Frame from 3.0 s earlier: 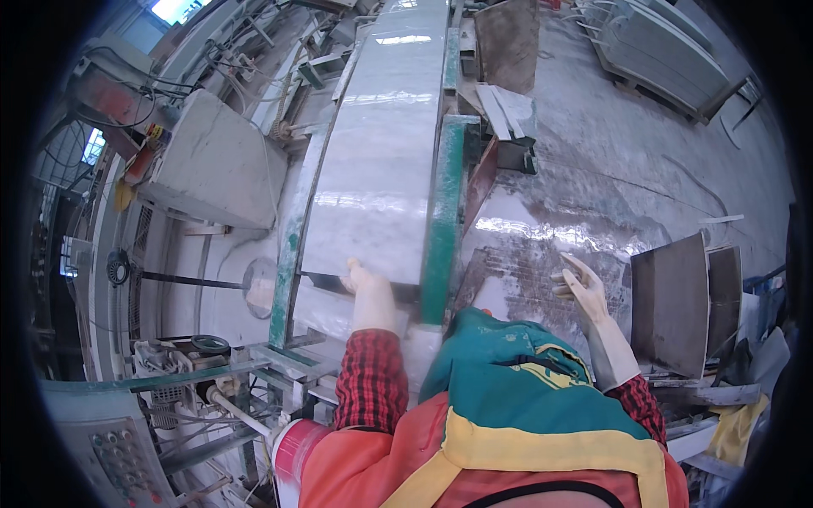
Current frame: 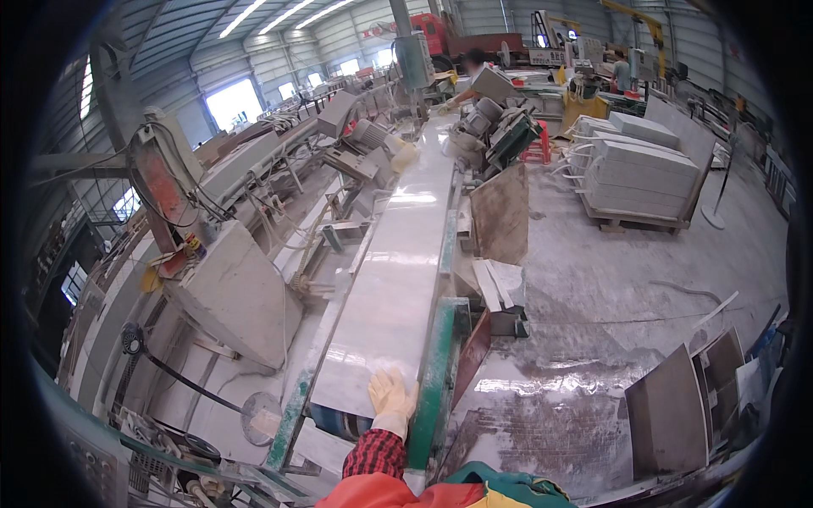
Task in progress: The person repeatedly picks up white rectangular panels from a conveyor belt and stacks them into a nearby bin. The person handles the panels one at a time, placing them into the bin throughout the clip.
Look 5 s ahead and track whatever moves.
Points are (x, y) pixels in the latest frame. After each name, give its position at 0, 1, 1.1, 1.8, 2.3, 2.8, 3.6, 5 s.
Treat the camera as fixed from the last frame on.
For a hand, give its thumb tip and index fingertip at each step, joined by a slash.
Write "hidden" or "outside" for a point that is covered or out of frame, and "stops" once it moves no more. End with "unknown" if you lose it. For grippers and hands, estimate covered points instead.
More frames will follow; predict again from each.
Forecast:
white rectangular stone panel: hidden (546, 372) (544, 371) (558, 394) (550, 382) (571, 363) (536, 393) (494, 371)
left hand: (417, 386)/(393, 367) (538, 370)/(540, 358) (536, 368)/(540, 358) (549, 384)/(559, 376) (541, 369)/(552, 365) (564, 364)/(571, 347) (512, 320)/(516, 311) (483, 373)/(488, 364)
right hand: outside (554, 428)/(572, 394) (557, 426)/(573, 392) (609, 311)/(609, 296) (570, 406)/(581, 376) (585, 403)/(592, 381) (556, 429)/(561, 407) (534, 408)/(537, 381)

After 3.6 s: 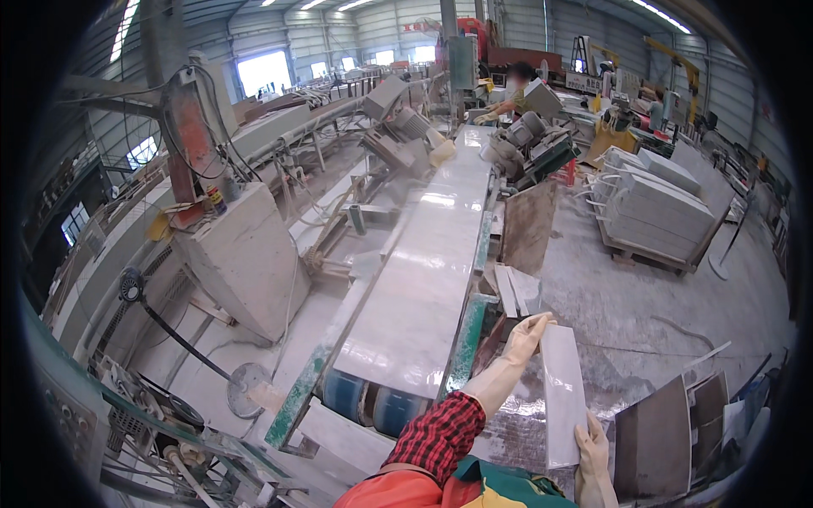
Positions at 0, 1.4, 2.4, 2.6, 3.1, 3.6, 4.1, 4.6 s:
white rectangular stone panel: (563, 394) (542, 373) (386, 397) (385, 393) (381, 391) (382, 387) (388, 387) hidden
left hand: (549, 322)/(552, 315) (517, 369)/(520, 362) (374, 397)/(367, 404) (372, 396)/(366, 402) (372, 395)/(369, 402) (374, 389)/(370, 399) (383, 396)/(376, 409) (435, 359)/(427, 341)
right hand: (579, 428)/(582, 409) (560, 407)/(566, 382) (572, 444)/(567, 431) (570, 443)/(566, 430) (565, 444)/(561, 432) (561, 446)/(557, 433) (559, 453)/(555, 442) (635, 491)/(648, 485)

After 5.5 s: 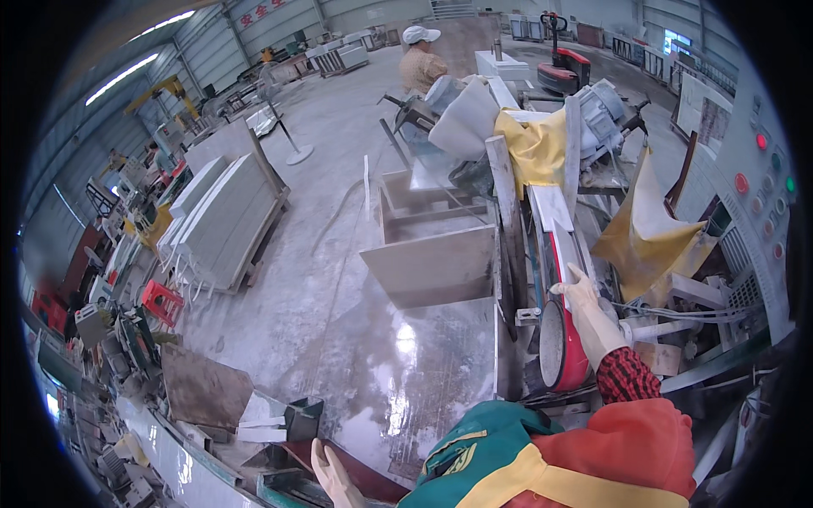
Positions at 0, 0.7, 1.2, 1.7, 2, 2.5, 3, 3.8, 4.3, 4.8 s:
white rectangular stone panel: (568, 258) (332, 423) (324, 475) (315, 478) (333, 446) (359, 448) (325, 458) outside outside outside
left hand: (330, 446)/(320, 438) (341, 431)/(340, 421) (314, 481)/(319, 461) (308, 477)/(313, 460) (323, 450)/(322, 435) (294, 435)/(290, 428) (332, 493)/(330, 474) outside outside outside
right hand: (555, 294)/(571, 268) (392, 446)/(363, 420) (306, 452)/(277, 426) (381, 473)/(350, 456) (354, 432)/(337, 417) (372, 432)/(359, 420) (340, 442)/(325, 429) (367, 444)/(357, 438) (373, 435)/(362, 428) (375, 442)/(365, 436)

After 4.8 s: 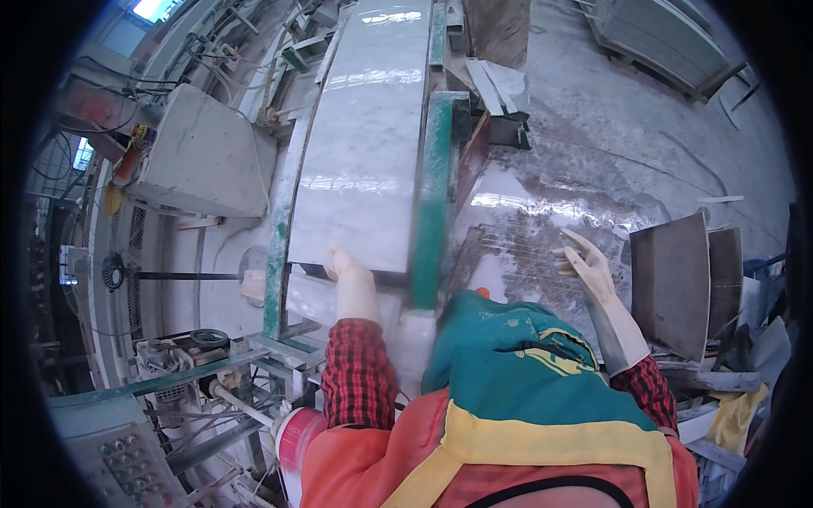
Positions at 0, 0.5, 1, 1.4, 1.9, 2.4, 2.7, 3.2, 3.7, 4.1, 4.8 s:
white rectangular stone panel: (349, 248) (351, 240) (352, 236) (348, 235) (351, 230) (351, 232) (350, 228) (352, 228) (352, 219) stops
white rectangular stone panel: hidden hidden (687, 430) (670, 430) (672, 431) (668, 426) (665, 421) (658, 412) (607, 243) (559, 172) (600, 232)
left hand: (345, 240)/(337, 251) (356, 264)/(330, 243) (355, 247)/(359, 216) (350, 252)/(353, 210) (357, 253)/(361, 204) (361, 250)/(366, 209) (362, 249)/(368, 206) (363, 245)/(367, 202) (472, 193)/(461, 168) (546, 181)/(546, 168) (589, 211)/(594, 209)
right hand: (569, 248)/(565, 231) (595, 270)/(594, 252) (677, 405)/(687, 408) (639, 436)/(648, 445) (641, 432)/(646, 442) (657, 424)/(665, 436) (665, 422)/(671, 430) (674, 399)/(674, 394) (603, 288)/(611, 255) (567, 281)/(585, 237) (670, 167)/(682, 149)

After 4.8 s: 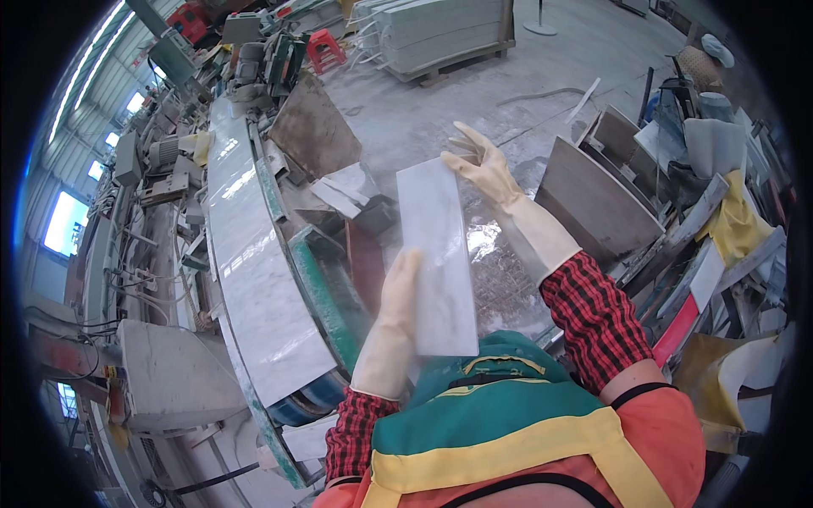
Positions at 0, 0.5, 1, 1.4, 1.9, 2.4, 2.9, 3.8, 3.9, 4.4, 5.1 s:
white rectangular stone panel: (438, 257) (434, 241) (471, 267) (490, 246) (360, 307) (318, 400) (318, 396) (317, 392) (316, 388) (307, 389) (300, 383)
left hand: (417, 252)/(426, 243) (415, 241)/(422, 231) (419, 196)/(420, 194) (482, 281)/(476, 252) (340, 301)/(357, 284) (298, 411)/(311, 399) (303, 405)/(318, 403) (298, 395)/(313, 398) (302, 389)/(314, 403) (320, 399)/(291, 401) (308, 392)/(291, 363)
right hand: (444, 161)/(456, 129) (477, 259)/(473, 238) (493, 274)/(482, 256) (508, 255)/(501, 241) (386, 297)/(372, 275) (435, 276)/(427, 267) (451, 274)/(444, 265) (449, 284)/(442, 275) (450, 287)/(443, 278) (510, 276)/(504, 267) (684, 325)/(697, 323)

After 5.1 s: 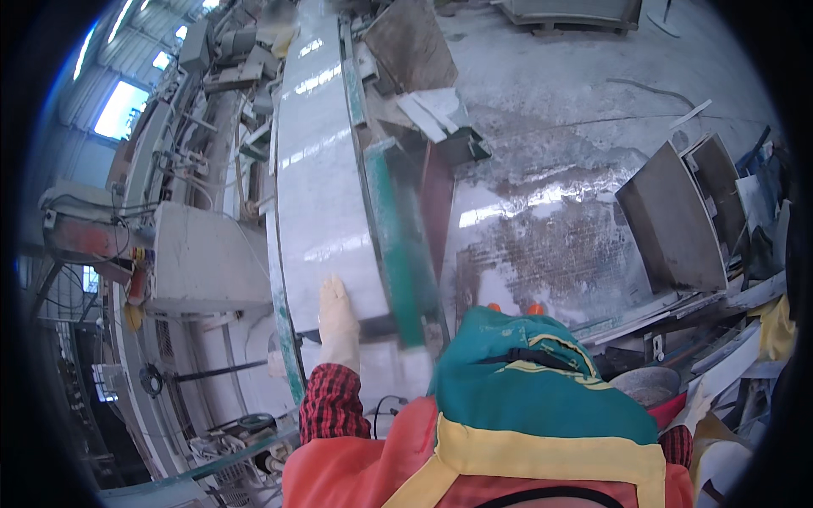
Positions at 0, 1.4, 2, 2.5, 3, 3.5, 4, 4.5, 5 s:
white rectangular stone panel: (337, 302) (332, 297) (335, 298) (332, 296) (323, 290) stops
white rectangular stone panel: (722, 373) (715, 373) (724, 371) (630, 259) (464, 222) (459, 226) (468, 232) (490, 235) (493, 230)
left hand: (341, 313)/(333, 279) (346, 314)/(332, 276) (344, 311)/(333, 272) (341, 301)/(334, 269) (451, 232)/(449, 220) (439, 215)/(455, 206) (447, 219)/(461, 212) (470, 215)/(477, 202) (484, 237)/(481, 211)
right hand: (704, 387)/(714, 392) (686, 383)/(698, 394) (699, 376)/(714, 380) (629, 274)/(637, 260) (480, 280)/(490, 237) (490, 252)/(495, 200) (488, 242)/(505, 189) (508, 254)/(505, 226) (515, 250)/(511, 221)

